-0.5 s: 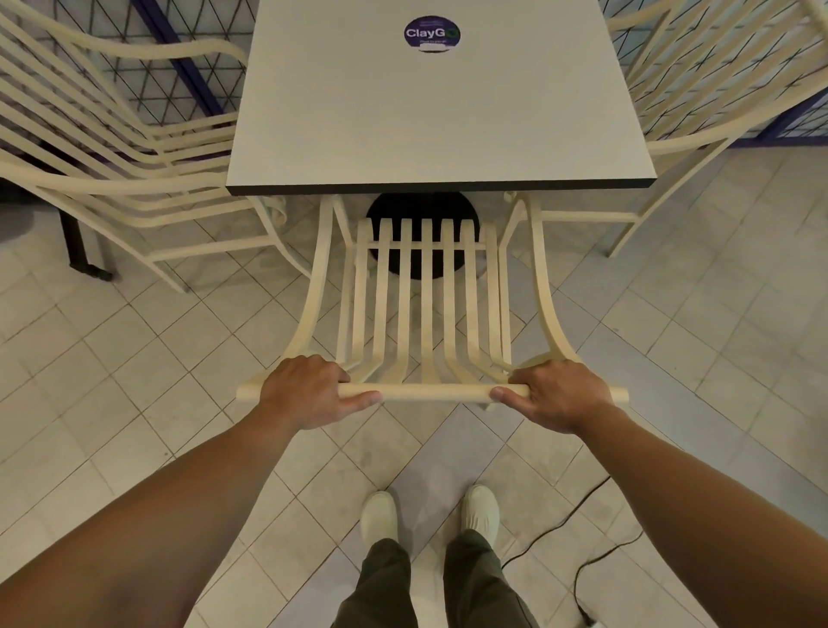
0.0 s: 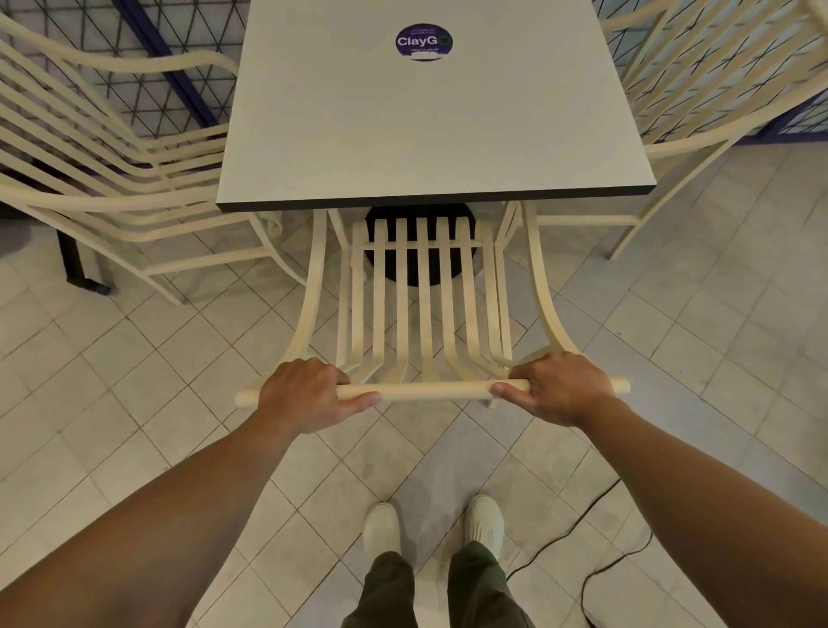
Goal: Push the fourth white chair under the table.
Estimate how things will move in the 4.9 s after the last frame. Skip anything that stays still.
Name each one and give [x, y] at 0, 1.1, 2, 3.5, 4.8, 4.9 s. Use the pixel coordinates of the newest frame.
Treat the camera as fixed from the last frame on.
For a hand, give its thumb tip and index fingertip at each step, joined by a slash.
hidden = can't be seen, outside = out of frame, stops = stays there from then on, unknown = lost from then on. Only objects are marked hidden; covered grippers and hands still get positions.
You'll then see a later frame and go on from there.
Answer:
white slatted armchair: [426, 317] [424, 310] [423, 303] [310, 249] stops
left hand: [379, 394]/[345, 392] [355, 385]/[354, 368] [362, 393]/[336, 382] [384, 461]/[345, 408] outside outside
right hand: [495, 383]/[506, 379] [502, 380]/[499, 367] [505, 388]/[511, 361] [483, 429]/[489, 383] outside outside

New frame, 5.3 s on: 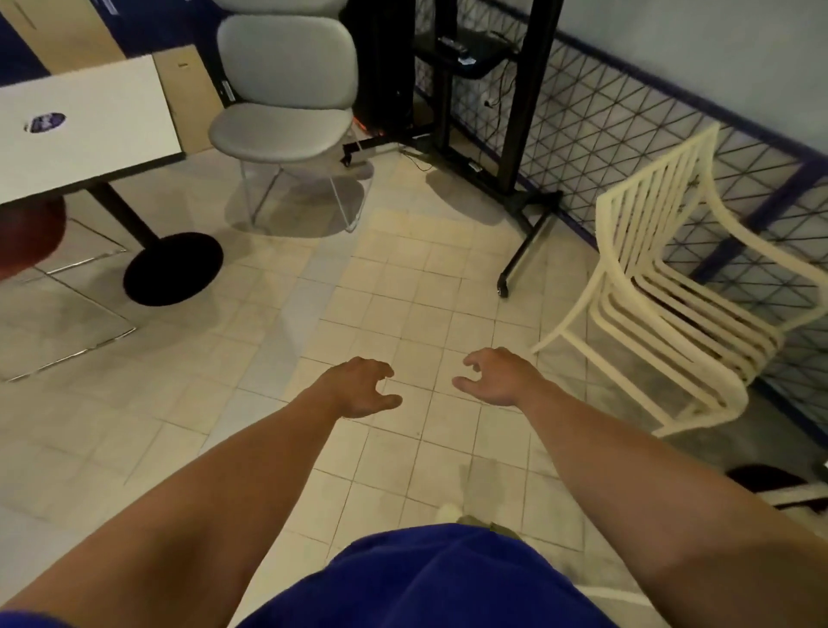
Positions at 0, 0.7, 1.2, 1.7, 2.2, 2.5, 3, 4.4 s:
white slatted armchair: [673, 291] [673, 291] [673, 291] [673, 291] [668, 274] [671, 277] [686, 279] [717, 295]
left hand: [400, 398]/[390, 369] [439, 216]/[444, 208] [518, 164]/[525, 164] [635, 143]/[650, 146] [668, 147]/[687, 166] [682, 147]/[683, 176] [704, 149]/[696, 179] [739, 155]/[735, 187]
right hand: [451, 381]/[467, 363] [477, 228]/[497, 234] [548, 170]/[566, 181] [637, 166]/[653, 186] [635, 166]/[650, 187] [624, 182]/[663, 180] [647, 183]/[685, 178] [670, 205]/[706, 206]

